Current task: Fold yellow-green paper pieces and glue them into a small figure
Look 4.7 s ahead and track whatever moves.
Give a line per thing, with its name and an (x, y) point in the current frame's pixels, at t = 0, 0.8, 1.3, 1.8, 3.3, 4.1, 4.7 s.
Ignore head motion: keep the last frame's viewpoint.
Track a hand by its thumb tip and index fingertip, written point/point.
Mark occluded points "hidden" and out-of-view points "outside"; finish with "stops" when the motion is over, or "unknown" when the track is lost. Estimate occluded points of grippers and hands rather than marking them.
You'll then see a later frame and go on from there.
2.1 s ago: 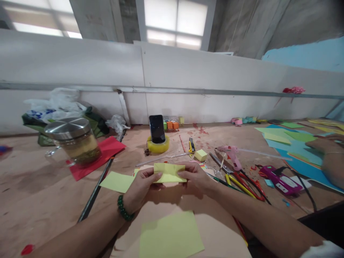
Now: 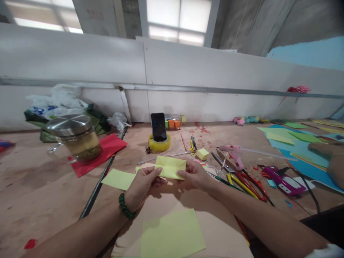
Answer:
folded yellow-green paper: (171, 168) (169, 173) (168, 171) (168, 171) (182, 186) stops
left hand: (167, 166)/(167, 172) (164, 168)/(165, 169) (166, 169)/(163, 168) (166, 173)/(161, 160) (175, 178)/(175, 184) (176, 179)/(174, 187) (175, 179)/(175, 187)
right hand: (176, 173)/(170, 163) (181, 178)/(172, 176) (184, 178)/(171, 176) (180, 180)/(175, 179) (174, 178)/(174, 179) (174, 179)/(175, 181) (174, 179)/(176, 181)

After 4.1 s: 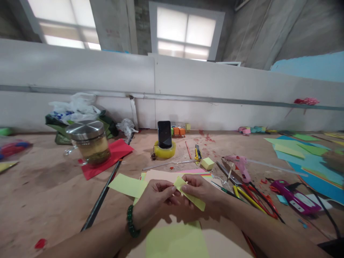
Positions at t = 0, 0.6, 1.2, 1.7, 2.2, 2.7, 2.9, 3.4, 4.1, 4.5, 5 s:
folded yellow-green paper: (189, 195) (190, 194) (190, 198) (189, 203) (189, 205) (179, 176) (178, 174) (179, 174) (184, 180) (183, 179) (182, 176)
left hand: (182, 187)/(180, 195) (182, 187)/(181, 196) (180, 190)/(179, 201) (184, 191)/(176, 200) (186, 195)/(174, 201) (173, 173)/(167, 182) (173, 173)/(167, 180) (174, 174)/(167, 181) (183, 185)/(173, 192) stops
right hand: (181, 187)/(180, 189) (181, 187)/(181, 190) (178, 195)/(183, 198) (178, 202)/(187, 203) (178, 205)/(184, 207) (184, 187)/(179, 169) (183, 180)/(179, 171) (183, 176)/(180, 171) (189, 168)/(191, 170) (192, 164)/(191, 167) (187, 176)/(187, 163)

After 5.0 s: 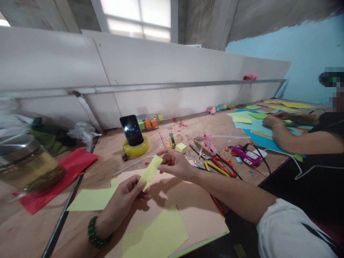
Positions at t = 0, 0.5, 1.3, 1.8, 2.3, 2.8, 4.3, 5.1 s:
folded yellow-green paper: (151, 172) (147, 188) (147, 190) (147, 190) (147, 190) (148, 192) (146, 192) (150, 184)
left hand: (152, 180)/(146, 189) (155, 190)/(157, 192) (157, 192)/(155, 201) (157, 192)/(155, 200) (156, 192)/(153, 196) (156, 190)/(156, 195) (159, 191)/(151, 201) (154, 186)/(152, 194)
right hand: (156, 171)/(156, 157) (154, 180)/(152, 171) (151, 185)/(152, 182) (152, 179)/(155, 182) (152, 177)/(153, 182) (152, 179)/(156, 180) (149, 180)/(158, 184) (151, 181)/(158, 184)

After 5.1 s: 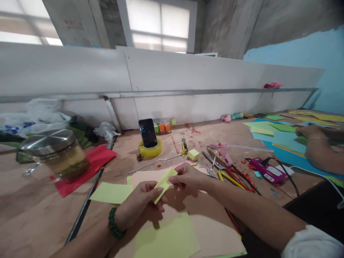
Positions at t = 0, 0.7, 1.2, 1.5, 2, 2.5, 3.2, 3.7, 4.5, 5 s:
folded yellow-green paper: (164, 186) (166, 187) (169, 187) (169, 187) (167, 190) (162, 195) (168, 187) (167, 188) (167, 189) (161, 196)
left hand: (169, 188)/(165, 196) (158, 196)/(161, 187) (161, 197)/(167, 192) (165, 199)/(167, 206) (171, 230)/(166, 204) (171, 234)/(165, 209) (168, 229)/(164, 212) (169, 231)/(164, 211) (174, 236)/(165, 207) (170, 233)/(162, 214)
right hand: (165, 183)/(171, 186) (174, 179)/(180, 183) (177, 181)/(183, 183) (176, 181)/(184, 183) (176, 181)/(179, 179) (161, 192)/(171, 187) (170, 178)/(176, 175) (173, 177)/(176, 175) (173, 176)/(177, 174) (158, 193)/(159, 193)

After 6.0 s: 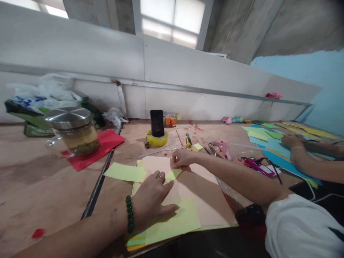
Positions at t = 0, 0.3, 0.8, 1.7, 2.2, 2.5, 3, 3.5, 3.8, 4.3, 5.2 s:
folded yellow-green paper: (172, 176) (174, 174) (174, 173) (173, 173) (174, 170) (173, 174) (172, 171) (175, 170) (175, 169) (174, 168) (171, 175)
left hand: (177, 207)/(171, 191) (176, 207)/(171, 193) (174, 207)/(172, 189) (166, 179)/(172, 169) (169, 183)/(169, 185) (170, 186)/(170, 186) (172, 185)/(175, 183) (170, 185)/(175, 183) (171, 185)/(175, 183) (171, 181)/(171, 185) (176, 172)/(172, 180)
right hand: (174, 168)/(175, 166) (177, 167)/(179, 163) (185, 168)/(186, 165) (179, 168)/(175, 164) (180, 160)/(178, 161) (177, 175)/(180, 175) (178, 175)/(179, 171) (184, 168)/(187, 168) (179, 171)/(183, 168) (178, 160)/(174, 161) (173, 163)/(172, 156)

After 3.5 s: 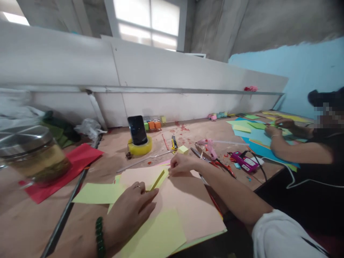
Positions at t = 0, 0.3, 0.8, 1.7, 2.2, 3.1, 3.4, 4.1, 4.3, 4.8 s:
folded yellow-green paper: (159, 180) (159, 179) (156, 179) (151, 189) (144, 186) (159, 178) (158, 188) (154, 183) stops
left hand: (153, 199)/(159, 195) (153, 200)/(160, 195) (150, 196)/(152, 200) (153, 186)/(152, 194) (150, 183)/(149, 186) (144, 191)/(147, 175) (148, 200)/(157, 200) (150, 197)/(155, 200) (146, 198)/(152, 201) (148, 191)/(152, 194)
right hand: (169, 175)/(173, 174) (164, 179)/(168, 176) (161, 168)/(156, 171) (151, 175)/(152, 166) (153, 183)/(150, 175) (166, 174)/(160, 180) (165, 179)/(159, 184) (169, 187)/(159, 192) (170, 184)/(164, 192) (164, 186)/(163, 189)

